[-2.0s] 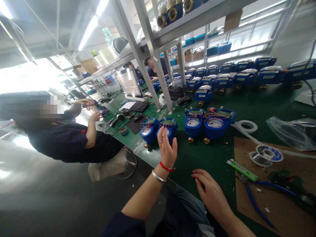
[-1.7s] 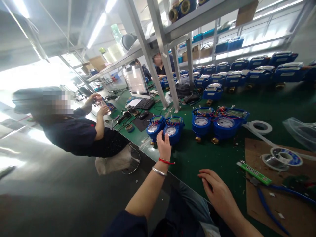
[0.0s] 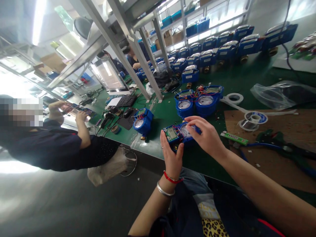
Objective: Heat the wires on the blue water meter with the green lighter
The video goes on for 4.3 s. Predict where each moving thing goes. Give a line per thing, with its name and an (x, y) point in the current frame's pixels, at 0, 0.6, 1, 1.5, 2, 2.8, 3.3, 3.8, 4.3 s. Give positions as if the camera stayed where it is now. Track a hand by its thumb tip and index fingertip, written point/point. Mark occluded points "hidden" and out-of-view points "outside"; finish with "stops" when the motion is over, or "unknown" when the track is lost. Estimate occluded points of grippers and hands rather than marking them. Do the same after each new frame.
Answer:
blue water meter: (179, 135) (184, 135) stops
green lighter: (235, 138) (235, 138) (227, 135) (221, 145) (209, 150) (206, 149) stops
left hand: (182, 145)/(165, 133) (169, 138)/(166, 128) (172, 130)/(174, 129) (178, 137)/(174, 127) (184, 137)/(185, 138) (187, 142)/(189, 142) (186, 141)/(187, 142) stops
right hand: (188, 128)/(186, 127) (234, 140)/(230, 131) (229, 140)/(227, 132) (218, 142)/(212, 142) (208, 136)/(202, 153) (197, 141)/(205, 152) stops

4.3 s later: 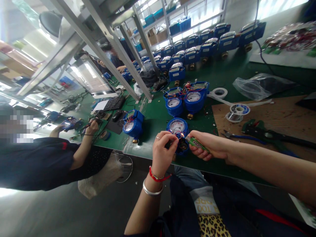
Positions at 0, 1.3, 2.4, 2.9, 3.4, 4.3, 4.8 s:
green lighter: (197, 144) (197, 145) (201, 129) (213, 125) (206, 127) stops
left hand: (177, 140)/(178, 141) (177, 139)/(177, 141) (176, 139)/(177, 141) (179, 138)/(177, 136) (181, 136)/(178, 133) (177, 136)/(178, 137) (173, 133)/(178, 135)
right hand: (187, 138)/(195, 148) (186, 137)/(195, 149) (199, 126)/(205, 138) (214, 129)/(214, 122) (202, 134)/(202, 134) (182, 135)/(182, 137) (184, 136)/(182, 135)

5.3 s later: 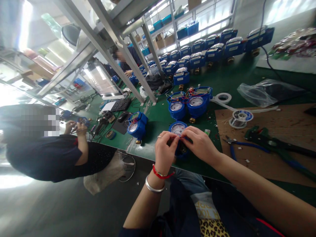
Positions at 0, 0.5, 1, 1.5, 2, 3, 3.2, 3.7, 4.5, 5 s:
left hand: (178, 137)/(178, 139) (176, 135)/(176, 140) (177, 136)/(178, 133) (173, 134)/(170, 127) (173, 134)/(170, 126) (172, 134)/(170, 127) (172, 134)/(171, 128) (172, 134)/(170, 128) (178, 154)/(164, 133) (169, 148)/(158, 140)
right hand: (181, 138)/(182, 139) (182, 140)/(181, 139) (179, 137)/(181, 138) (178, 142)/(178, 136) (176, 139)/(176, 139) (184, 139)/(180, 132) (181, 140)/(180, 138) (181, 139)/(180, 139) (207, 151)/(202, 142) (206, 153)/(198, 150)

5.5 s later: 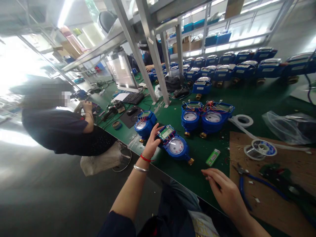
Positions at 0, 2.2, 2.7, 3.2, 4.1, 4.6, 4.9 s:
blue water meter: (173, 144) (174, 113) stops
blue water meter: (145, 124) (145, 124) (145, 124) (156, 132) (184, 153) (182, 156) (182, 155)
left hand: (162, 140)/(160, 125) (174, 116)/(173, 113) (132, 121)/(130, 118) unknown
right hand: (210, 178)/(202, 173) (212, 178)/(200, 173) (205, 180)/(198, 176) (207, 180)/(201, 174) (200, 151)/(192, 148) (207, 143)/(203, 142) (216, 153)/(216, 151)

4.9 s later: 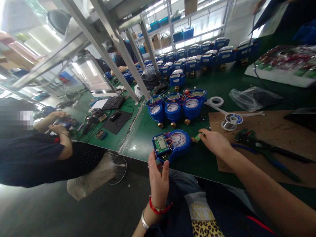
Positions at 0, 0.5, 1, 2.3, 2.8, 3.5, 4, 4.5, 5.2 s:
blue water meter: (172, 144) (174, 143) (178, 141) stops
green lighter: (198, 137) (205, 133) (202, 153) (196, 160) (192, 156) (191, 153) (192, 154) (191, 155) (191, 157)
left hand: (166, 162)/(155, 151) (170, 163)/(158, 152) (172, 158)/(168, 148) (177, 152)/(182, 150) (178, 153)/(181, 151) stops
right hand: (200, 134)/(201, 132) (203, 135)/(208, 132) (199, 152)/(196, 150) (195, 144)/(194, 162) (188, 149)/(193, 162) (187, 149)/(191, 159) (188, 149)/(189, 158) (187, 149)/(189, 159) (187, 150)/(188, 161)

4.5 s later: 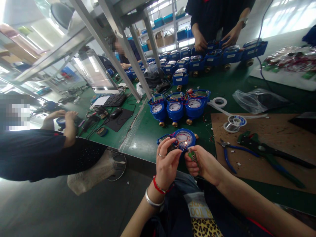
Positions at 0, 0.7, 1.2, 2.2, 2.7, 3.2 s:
green lighter: (192, 155) (192, 158) (191, 158) (213, 151) (228, 150) (228, 150)
left hand: (178, 153)/(182, 152) (178, 153)/(182, 153) (178, 154)/(182, 153) (186, 152)/(184, 146) (183, 149)/(184, 147) (178, 148)/(177, 145)
right hand: (188, 149)/(190, 160) (188, 151)/(189, 162) (188, 150)/(189, 162) (210, 153)/(210, 144) (187, 144)/(186, 144) (191, 145)/(184, 137)

